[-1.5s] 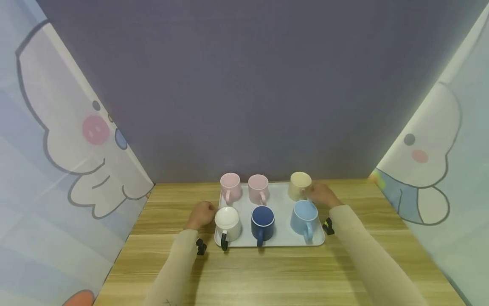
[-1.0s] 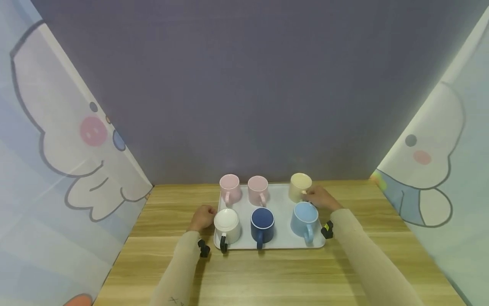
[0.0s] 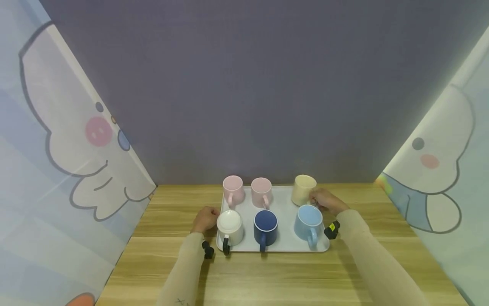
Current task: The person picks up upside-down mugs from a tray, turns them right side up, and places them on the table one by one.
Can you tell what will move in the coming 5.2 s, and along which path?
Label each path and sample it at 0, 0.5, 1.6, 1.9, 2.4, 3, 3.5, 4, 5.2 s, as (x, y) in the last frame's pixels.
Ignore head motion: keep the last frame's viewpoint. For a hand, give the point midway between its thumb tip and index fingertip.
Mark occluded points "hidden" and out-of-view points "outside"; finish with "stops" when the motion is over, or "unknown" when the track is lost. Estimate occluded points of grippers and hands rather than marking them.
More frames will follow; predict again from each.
pale yellow mug: (303, 190) (304, 189) (299, 175) (299, 174) (295, 173) (293, 174) (294, 177) (292, 178) (277, 181)
left hand: (217, 221) (216, 221) (216, 221) (216, 222) (216, 221) (216, 221) (216, 221) (215, 206) (267, 194)
right hand: (316, 203) (317, 197) (312, 183) (312, 182) (311, 181) (311, 184) (309, 190) (307, 193) (293, 198)

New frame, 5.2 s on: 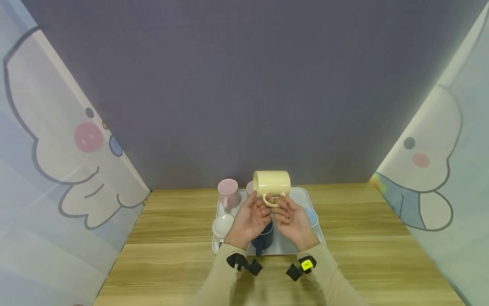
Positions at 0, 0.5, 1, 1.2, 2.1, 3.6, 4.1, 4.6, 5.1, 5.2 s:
pale yellow mug: (272, 184) (272, 185) (273, 185) (272, 185) (219, 182) (204, 193) stops
left hand: (262, 197) (263, 199) (264, 200) (265, 200) (214, 197) (199, 206) (197, 201) (223, 208) stops
right hand: (288, 200) (287, 202) (283, 202) (282, 202) (326, 209) (322, 228) stops

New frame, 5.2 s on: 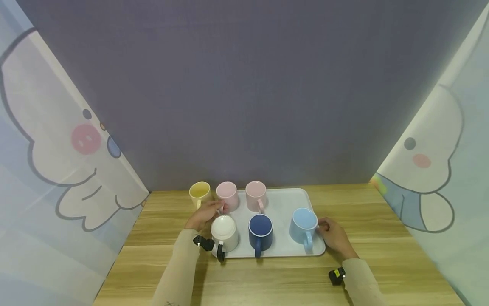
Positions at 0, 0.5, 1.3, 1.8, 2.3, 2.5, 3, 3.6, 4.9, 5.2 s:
pink mug: (228, 196) (228, 198) (224, 191) (226, 185) (231, 183) (232, 184) (228, 181) (228, 179) (254, 181) (257, 182)
left hand: (223, 209) (221, 209) (215, 200) (219, 195) (222, 193) (221, 193) (217, 191) (218, 191) (246, 196) (250, 199)
right hand: (322, 230) (321, 230) (322, 230) (322, 230) (322, 230) (322, 230) (322, 230) (322, 231) (271, 195) (273, 194)

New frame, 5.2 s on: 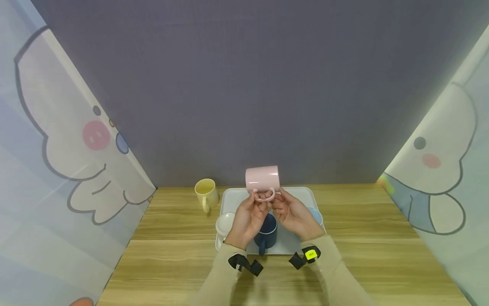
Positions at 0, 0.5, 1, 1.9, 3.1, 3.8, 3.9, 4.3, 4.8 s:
pink mug: (262, 179) (265, 180) (271, 181) (322, 183) (332, 191) stops
left hand: (255, 196) (262, 199) (252, 203) (215, 224) stops
right hand: (278, 192) (280, 191) (287, 194) (331, 198) (338, 203) (338, 204) (338, 204) (342, 203) (325, 231)

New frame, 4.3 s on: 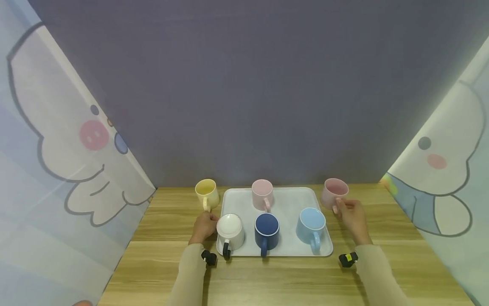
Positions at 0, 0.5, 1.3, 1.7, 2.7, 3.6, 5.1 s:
light blue mug: (311, 225) (311, 225) (313, 228) (311, 224) (309, 216) (307, 205) (303, 195)
right hand: (345, 204) (328, 233) (315, 244) (315, 238) (318, 227) (317, 216) (321, 211)

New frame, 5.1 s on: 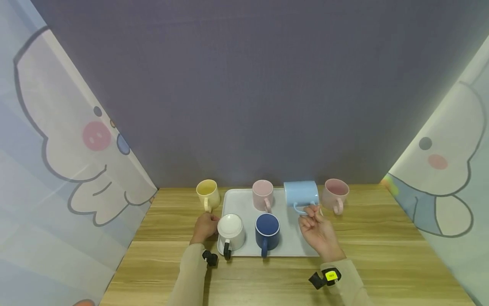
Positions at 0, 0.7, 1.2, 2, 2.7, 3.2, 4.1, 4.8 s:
light blue mug: (301, 194) (299, 193) (296, 192) (281, 195) (278, 197) (260, 190) (187, 192) (183, 206)
left hand: (217, 227) (215, 227) (234, 209) (278, 215) (277, 218) (258, 211) (186, 207) (182, 219)
right hand: (321, 211) (317, 211) (313, 211) (300, 216) (294, 218) (306, 220) (332, 237) (331, 237)

